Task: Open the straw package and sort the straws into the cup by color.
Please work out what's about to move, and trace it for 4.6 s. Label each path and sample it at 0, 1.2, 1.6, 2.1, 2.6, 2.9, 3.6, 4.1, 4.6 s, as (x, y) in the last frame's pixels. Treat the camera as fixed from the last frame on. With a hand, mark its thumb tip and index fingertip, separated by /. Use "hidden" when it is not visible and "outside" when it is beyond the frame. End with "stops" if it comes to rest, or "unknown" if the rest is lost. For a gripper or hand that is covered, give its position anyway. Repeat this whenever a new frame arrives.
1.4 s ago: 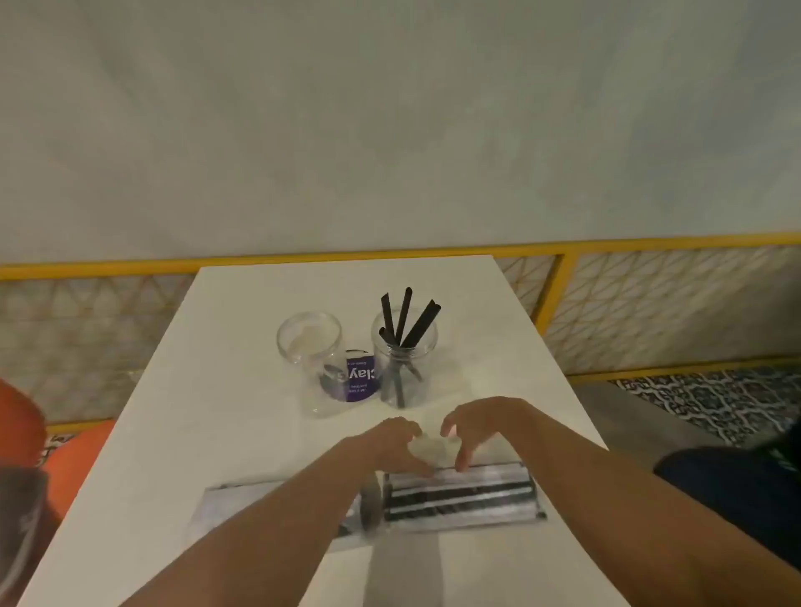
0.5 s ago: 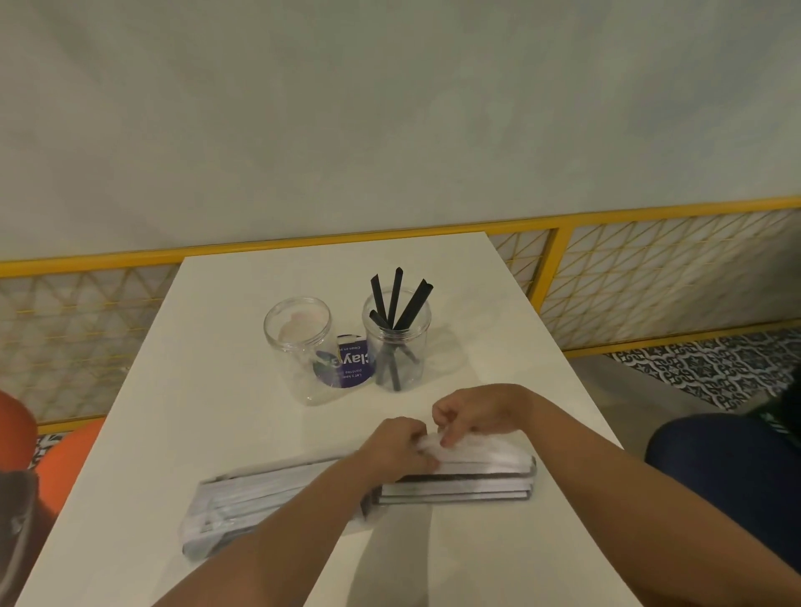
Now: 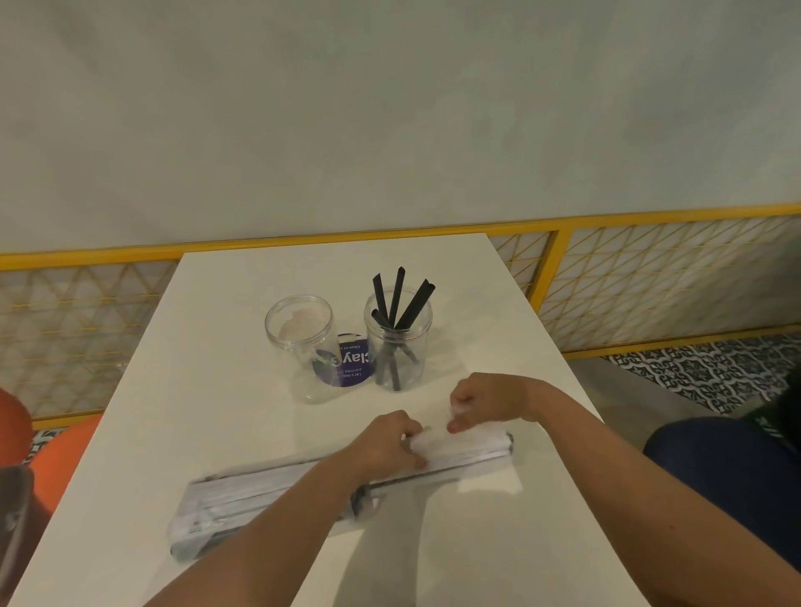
clear plastic bag of straws: (448, 453) (439, 436) (445, 422) (447, 417) (450, 406) (449, 408) (459, 422) (447, 422) (445, 422)
left hand: (431, 459)/(426, 439) (458, 409)/(445, 401) (463, 382)/(459, 372) (465, 361)/(461, 339) (430, 285)/(449, 298) (440, 330)/(419, 366) (490, 328)/(472, 352) (354, 381)/(365, 393) (386, 395)/(379, 397)
right hand: (443, 429)/(465, 418) (460, 366)/(448, 372) (456, 402)/(449, 390) (458, 365)/(456, 374) (472, 303)/(460, 322) (488, 296)/(491, 304) (469, 302)/(464, 299) (481, 380)/(472, 347) (490, 391)/(488, 381)

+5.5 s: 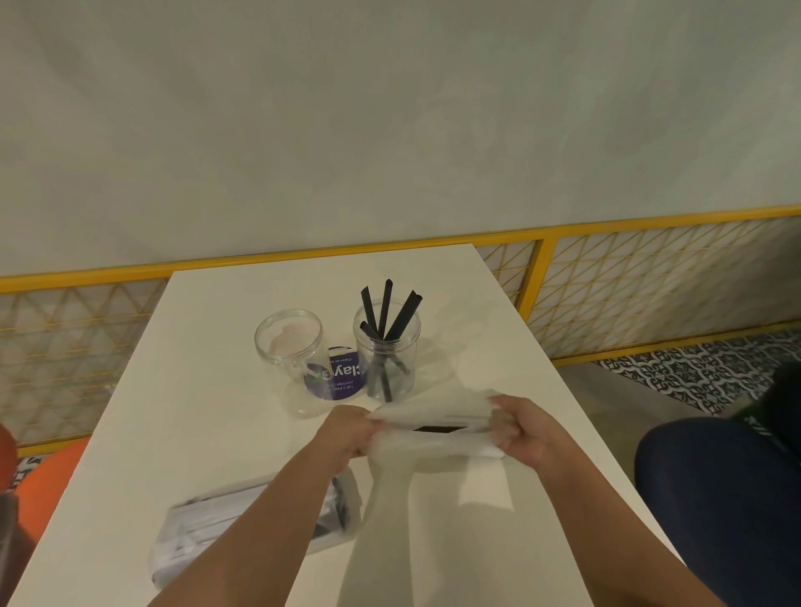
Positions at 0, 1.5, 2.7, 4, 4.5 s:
clear plastic bag of straws: (437, 429) (431, 427) (435, 452) (409, 441) (409, 441)
bunch of black and white straws: hidden hidden (402, 419) (379, 355) (351, 359)
left hand: (381, 427)/(381, 425) (370, 444)/(387, 381) (362, 421)/(378, 389) (402, 390)/(397, 389) (383, 366)/(374, 378)
right hand: (486, 405)/(498, 404) (414, 446)/(407, 411) (406, 442)/(400, 422) (367, 320)/(373, 314) (364, 311)/(366, 324)

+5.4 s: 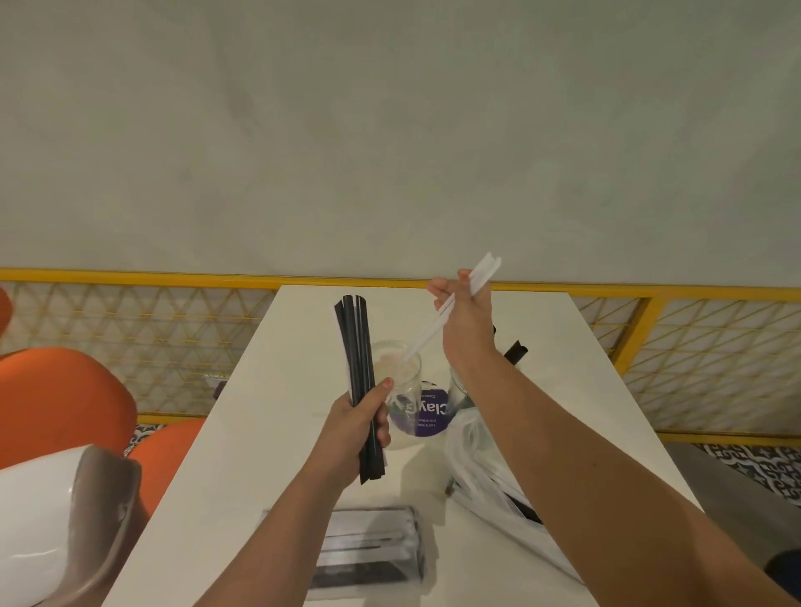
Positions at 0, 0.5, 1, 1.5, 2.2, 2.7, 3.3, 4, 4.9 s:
bunch of black and white straws: (362, 386) (369, 384) (395, 390) (413, 388) (430, 388) (414, 392) (412, 388) (407, 387) (352, 377)
few white straws: (448, 313) hidden hidden hidden (393, 374) stops
bunch of black straws: hidden hidden hidden (443, 371) (491, 347) (540, 303) (510, 368) stops
few white straws: hidden hidden hidden hidden hidden hidden hidden (442, 375) (419, 322)
left hand: (394, 380)/(383, 409) (393, 373)/(386, 411) (408, 368)/(419, 396) (424, 376)/(442, 402) (448, 391)/(444, 404) (429, 379)/(431, 406) (424, 371)/(435, 399) (420, 372)/(427, 393) (369, 374)/(368, 386)
right hand: (458, 279)/(455, 273) (400, 318)/(413, 298) (397, 341)/(393, 347) (440, 321)/(429, 327) (451, 290)/(456, 312) (534, 250)/(528, 253) (484, 297)/(493, 278) (393, 321)/(407, 330) (418, 287)/(400, 295)

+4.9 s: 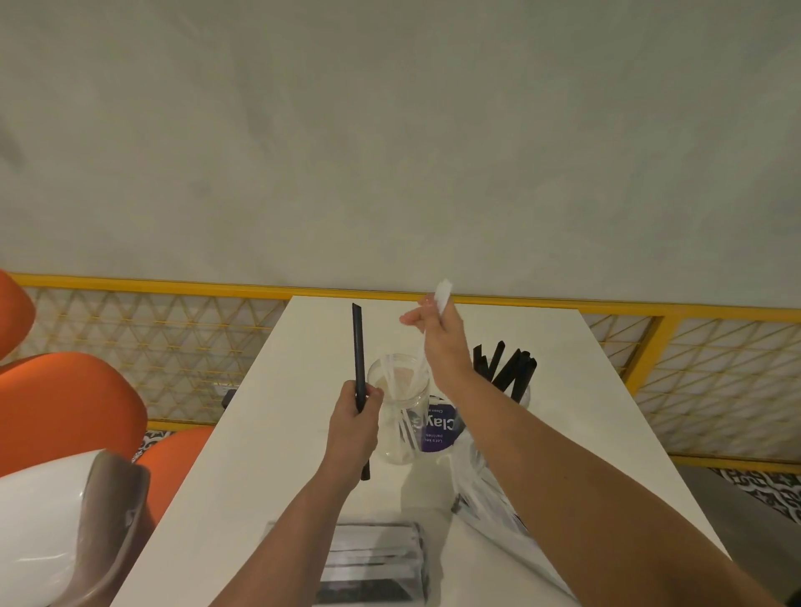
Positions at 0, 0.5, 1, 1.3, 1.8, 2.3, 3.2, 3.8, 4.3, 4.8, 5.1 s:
clear plastic bag of straws: (493, 513) (493, 513) (493, 513) (493, 513) (550, 538) (530, 537) (541, 547) (517, 538) stops
bunch of black and white straws: (360, 390) (399, 381) (506, 319) (509, 358) hidden hidden hidden hidden hidden hidden hidden
few white straws: (428, 338) (419, 398) (419, 398) (419, 398) (419, 398) (419, 398) (419, 398) (419, 398) (419, 398) hidden hidden
bunch of black and white straws: hidden hidden hidden hidden (516, 522) (494, 512) (540, 489) (534, 418) (495, 403) (470, 400) (463, 399)
single white straw: hidden hidden hidden hidden hidden hidden hidden (516, 421) (475, 407) (445, 406) (438, 405)
left hand: (377, 388)/(376, 400) (409, 377)/(417, 395) (478, 398)/(485, 400) (491, 454)/(499, 461) (454, 477)/(481, 463) (449, 486)/(471, 471) (453, 497)/(472, 461) (472, 444)/(489, 436) (508, 443)/(499, 451) (495, 432)/(493, 435) (487, 426)/(484, 432)
right hand: (428, 302)/(409, 310) (412, 304)/(418, 288) (517, 274)/(526, 228) (512, 324)/(507, 284) (496, 454)/(485, 458) (496, 523)/(501, 497) (508, 493)/(511, 495) (496, 387)/(489, 396) (464, 365)/(465, 379) (476, 356)/(455, 364) (480, 352)/(454, 362)

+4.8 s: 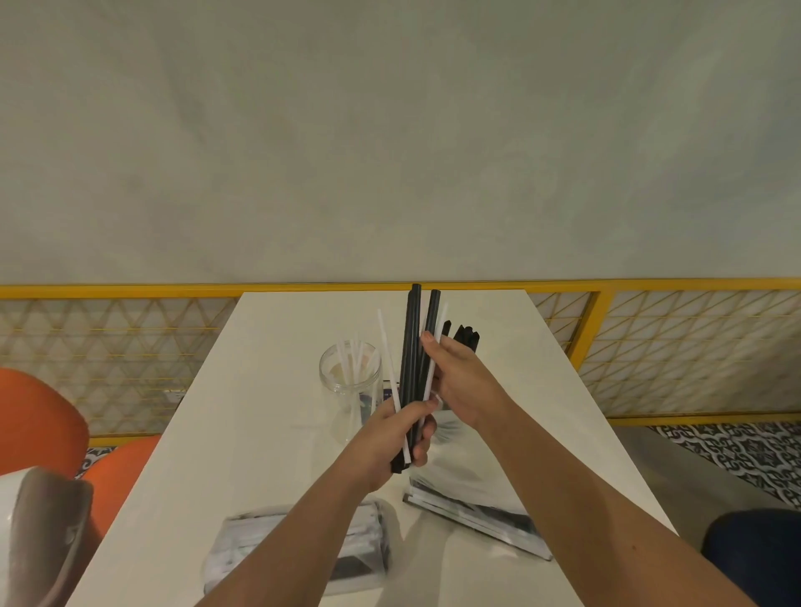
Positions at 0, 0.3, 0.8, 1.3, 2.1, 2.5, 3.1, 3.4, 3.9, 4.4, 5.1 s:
bunch of black and white straws: (414, 375) (408, 375) (393, 372) (340, 351) (315, 359) (353, 360) (441, 306) (462, 308) (444, 365) stops
small bunch of white straws: hidden hidden (416, 358) (376, 347) (361, 342) (359, 352) (356, 373) stops
single white straw: (393, 384) (386, 384) (375, 379) (325, 346) (303, 361) (327, 367) (377, 357) (370, 363) (374, 362) (385, 309) hidden
left hand: (440, 404)/(439, 407) (433, 399)/(431, 405) (413, 395)/(420, 392) (361, 376)/(370, 372) (341, 369)/(354, 367) (365, 366)/(388, 376) (406, 383)/(419, 395) (395, 388)/(411, 403) (396, 386)/(411, 401) (361, 387)/(349, 346) (375, 391)/(385, 362)
right hand: (421, 335)/(402, 344) (425, 331)/(401, 342) (413, 331)/(399, 333) (389, 318)/(380, 319) (363, 302)/(359, 302) (341, 303)/(349, 297) (450, 255)/(444, 255) (468, 262)/(463, 257) (421, 286)/(427, 261) (387, 278)/(400, 235) (406, 349)/(402, 351)

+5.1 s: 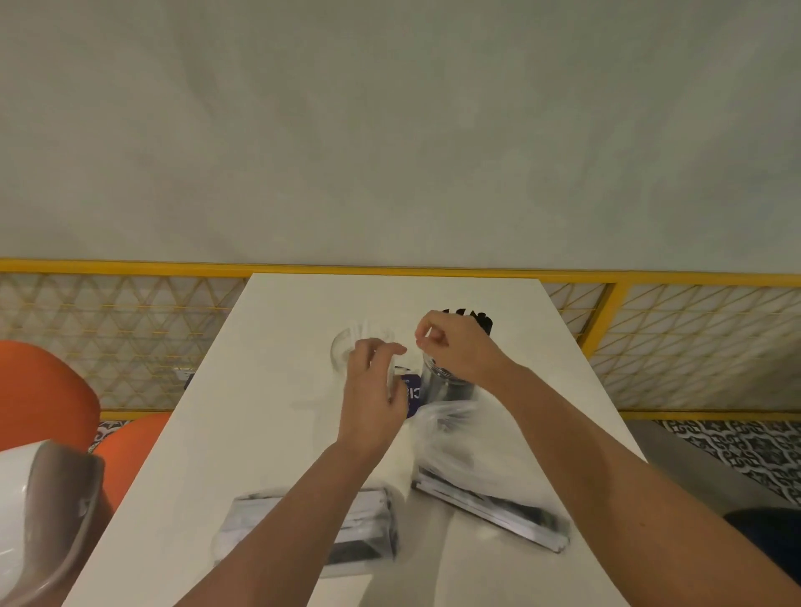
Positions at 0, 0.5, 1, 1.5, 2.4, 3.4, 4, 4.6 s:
clear plastic bag of straws: (482, 482) (483, 486) (485, 499) (492, 515) (496, 504) (496, 518) stops
bunch of black and white straws: hidden hidden hidden (467, 497) (488, 474) (482, 385) (441, 376) (425, 379)
left hand: (388, 378)/(399, 349) (442, 460)/(434, 468) (431, 478)/(440, 463) (423, 484)/(424, 426) (449, 444)/(445, 452) (443, 441)/(449, 404) (463, 383)/(457, 406) (446, 378)/(450, 402)
right hand: (421, 336)/(416, 338) (466, 496)/(457, 468) (453, 475)/(461, 464) (448, 492)/(455, 486) (473, 477)/(470, 476) (458, 357)/(449, 352) (444, 318)/(425, 328) (438, 322)/(417, 325)

